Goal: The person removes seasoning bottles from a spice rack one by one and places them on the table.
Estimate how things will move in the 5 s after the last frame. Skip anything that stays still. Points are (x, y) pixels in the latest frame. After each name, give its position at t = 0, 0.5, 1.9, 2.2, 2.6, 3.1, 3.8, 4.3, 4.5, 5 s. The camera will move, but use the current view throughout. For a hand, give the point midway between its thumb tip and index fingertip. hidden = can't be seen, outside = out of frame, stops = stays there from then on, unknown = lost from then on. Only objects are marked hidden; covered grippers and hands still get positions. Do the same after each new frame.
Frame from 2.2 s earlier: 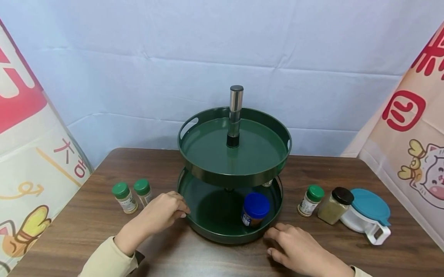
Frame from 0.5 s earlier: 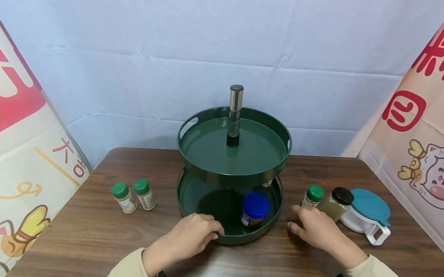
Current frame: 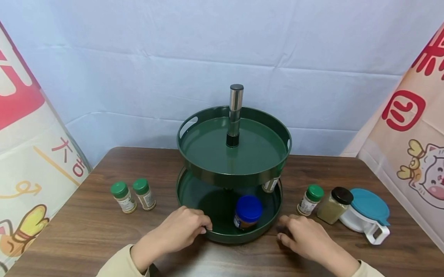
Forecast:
left hand: (212, 231) (198, 221) (209, 227) (208, 228) (201, 223) (192, 213) (190, 211) (191, 196) (189, 193) (187, 199)
right hand: (283, 235) (272, 245) (289, 228) (290, 228) (281, 236) (268, 249) (268, 249) (287, 231) (294, 219) (292, 199)

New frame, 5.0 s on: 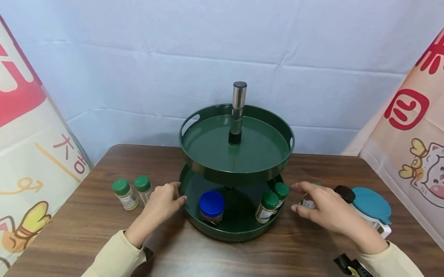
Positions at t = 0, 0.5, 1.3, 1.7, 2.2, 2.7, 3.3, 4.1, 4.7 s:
green-capped bottle of pale yellow seasoning: (279, 195) (278, 195) (286, 186) (288, 185) (292, 187) (309, 197) (321, 213) (325, 216) (325, 216)
right hand: (294, 197) (280, 192) (293, 181) (296, 179) (301, 180) (318, 192) (329, 209) stops

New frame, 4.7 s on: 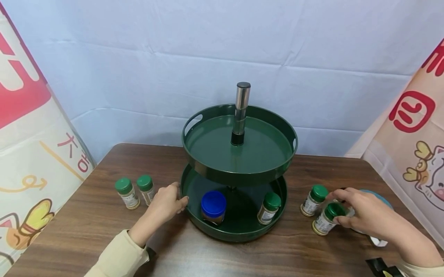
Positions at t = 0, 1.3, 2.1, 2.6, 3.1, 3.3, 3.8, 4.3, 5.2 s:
green-capped bottle of brown seasoning: (269, 209) (269, 209) (267, 211) (267, 211) (274, 202) (277, 199) (286, 201) (305, 215) (344, 236)
right hand: (334, 212) (289, 203) (270, 207) (270, 207) (280, 198) (284, 194) (292, 197) (310, 211) (347, 233)

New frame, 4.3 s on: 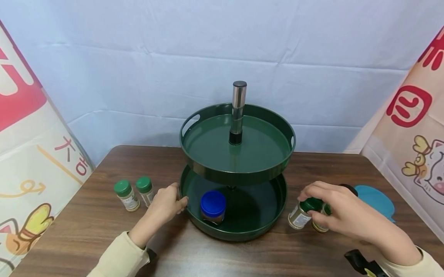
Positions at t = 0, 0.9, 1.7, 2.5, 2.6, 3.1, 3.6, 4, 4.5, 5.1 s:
green-capped bottle of brown seasoning: (304, 213) (343, 233) (356, 225) (356, 222) (356, 222) (358, 222) stops
left hand: (188, 191) (189, 192) (189, 193) (188, 191) (188, 191) (190, 192) (191, 191) (195, 197) (200, 201) (209, 205)
right hand: (309, 208) (346, 230) (358, 219) (362, 216) (362, 216) (360, 215) (352, 212) (337, 208) (314, 205) (297, 205)

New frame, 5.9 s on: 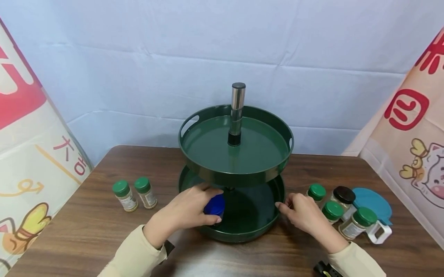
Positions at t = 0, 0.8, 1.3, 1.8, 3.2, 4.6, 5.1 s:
blue-lidded seasoning jar: (213, 208) (212, 209) (209, 204) (204, 203) (159, 211) (138, 216) (137, 217)
left hand: (228, 205) (227, 209) (225, 202) (220, 200) (172, 209) (149, 214) (149, 214)

